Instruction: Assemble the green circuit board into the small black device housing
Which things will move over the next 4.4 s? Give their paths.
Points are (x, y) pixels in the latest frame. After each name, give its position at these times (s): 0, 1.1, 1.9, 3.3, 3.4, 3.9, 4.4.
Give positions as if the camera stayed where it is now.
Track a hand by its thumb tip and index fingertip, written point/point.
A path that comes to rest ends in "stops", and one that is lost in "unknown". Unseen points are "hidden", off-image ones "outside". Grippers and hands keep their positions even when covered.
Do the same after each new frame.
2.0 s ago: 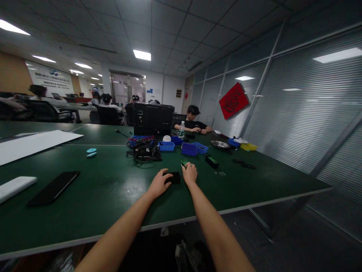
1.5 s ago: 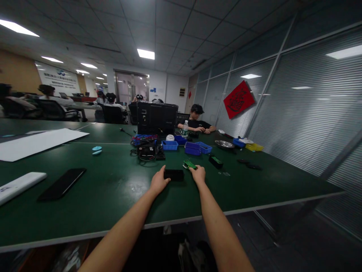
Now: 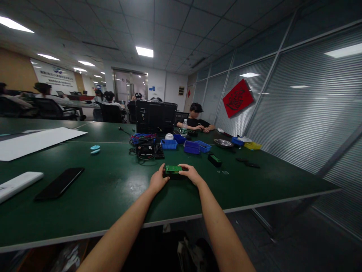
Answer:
small black device housing: (174, 174) (188, 166) (179, 166) (164, 167) stops
green circuit board: (174, 168) (189, 163) hidden hidden hidden hidden hidden
right hand: (179, 173)/(178, 165) (192, 165)/(193, 166) (178, 173)/(181, 164) (174, 169)/(171, 168) stops

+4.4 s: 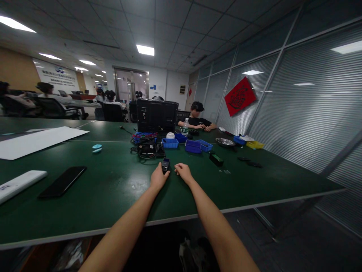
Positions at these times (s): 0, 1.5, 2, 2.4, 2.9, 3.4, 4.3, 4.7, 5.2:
small black device housing: (166, 165) (144, 165) (112, 165) (110, 164) (120, 164) (160, 166) (183, 163) (193, 161) (184, 163)
left hand: (168, 172)/(161, 162) (146, 170)/(141, 165) (116, 168)/(107, 165) (115, 166)/(103, 165) (124, 167)/(117, 165) (164, 171)/(157, 167) (154, 172)/(152, 163) stops
right hand: (176, 167)/(174, 168) (178, 166)/(176, 167) (178, 166)/(176, 167) (178, 166)/(177, 167) (178, 166)/(177, 166) (177, 166)/(175, 168) (183, 167)/(188, 167) (192, 162)/(198, 162) (185, 168)/(183, 160)

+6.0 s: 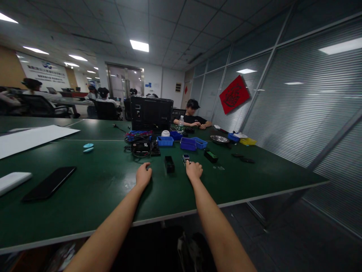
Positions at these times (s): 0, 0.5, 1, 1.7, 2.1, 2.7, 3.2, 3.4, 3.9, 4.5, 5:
small black device housing: (169, 164) (169, 164) (169, 164) (166, 169) (170, 173) (167, 170) (168, 171) (167, 170) (168, 170) (192, 161) (188, 160)
green circuit board: (186, 159) (179, 161) (179, 162) (175, 163) (177, 162) (171, 160) (169, 163) (168, 166) (168, 167) (193, 159) (188, 158)
left hand: (149, 169)/(150, 164) (150, 169)/(151, 164) (156, 172)/(160, 166) (162, 175)/(160, 160) (167, 179)/(165, 167) (164, 176)/(160, 167) (164, 176)/(161, 167) (164, 176)/(161, 167) (162, 174)/(160, 165) stops
right hand: (188, 160)/(191, 163) (180, 163)/(185, 163) (179, 165)/(183, 161) (178, 168)/(177, 160) (179, 165)/(181, 161) (175, 165)/(174, 158) (174, 167)/(173, 161) (173, 168)/(172, 161) (172, 171)/(172, 163) (192, 163)/(199, 161) (189, 165)/(193, 158)

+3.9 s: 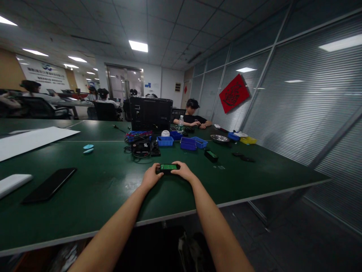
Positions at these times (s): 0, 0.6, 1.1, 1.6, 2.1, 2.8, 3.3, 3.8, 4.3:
small black device housing: (168, 170) (192, 161) (188, 160) (186, 160) (186, 161) (180, 162) (160, 165) (148, 164) (94, 165)
green circuit board: (169, 167) (193, 158) (188, 158) hidden hidden hidden hidden hidden hidden
left hand: (162, 174)/(160, 165) (162, 174)/(160, 167) (162, 173)/(161, 167) (162, 173)/(161, 168) (161, 173)/(161, 168) (161, 173)/(161, 168) (165, 171)/(156, 159) (149, 170)/(146, 163) (101, 167)/(89, 164)
right hand: (172, 172)/(172, 164) (192, 162)/(199, 160) (189, 165)/(193, 158) (185, 163)/(192, 158) (187, 165)/(191, 160) (182, 161)/(183, 158) (171, 163)/(169, 161) (176, 161)/(175, 163) (176, 163)/(174, 164)

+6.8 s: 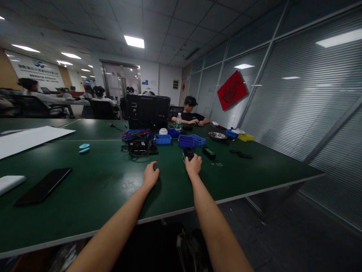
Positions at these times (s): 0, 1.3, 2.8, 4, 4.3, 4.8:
small black device housing: (188, 155) (169, 167) stops
green circuit board: hidden (187, 157) (185, 158) (175, 153) (169, 159) (168, 162)
left hand: (157, 169)/(156, 162) (161, 171)/(164, 163) (161, 166)/(162, 164) (163, 173)/(160, 158) stops
right hand: (187, 157)/(193, 154) (185, 163)/(187, 158) (185, 161)/(190, 158) (178, 159)/(178, 152) (175, 163)/(173, 156) (174, 164)/(172, 158)

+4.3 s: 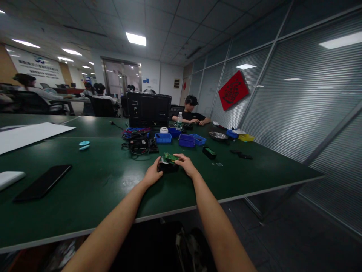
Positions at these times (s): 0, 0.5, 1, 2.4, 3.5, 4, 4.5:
small black device housing: (168, 166) (169, 166) (169, 166) (174, 160) (161, 162) (157, 160) (128, 160)
left hand: (162, 173)/(161, 157) (161, 172)/(161, 157) (161, 172)/(161, 156) (161, 170)/(161, 159) (164, 166)/(158, 157) (157, 166)/(152, 158) (128, 166)/(123, 159)
right hand: (176, 162)/(174, 155) (174, 163)/(172, 157) (173, 166)/(171, 159) (176, 166)/(178, 158) (170, 164)/(165, 161) (171, 165)/(168, 164) (171, 165)/(168, 164)

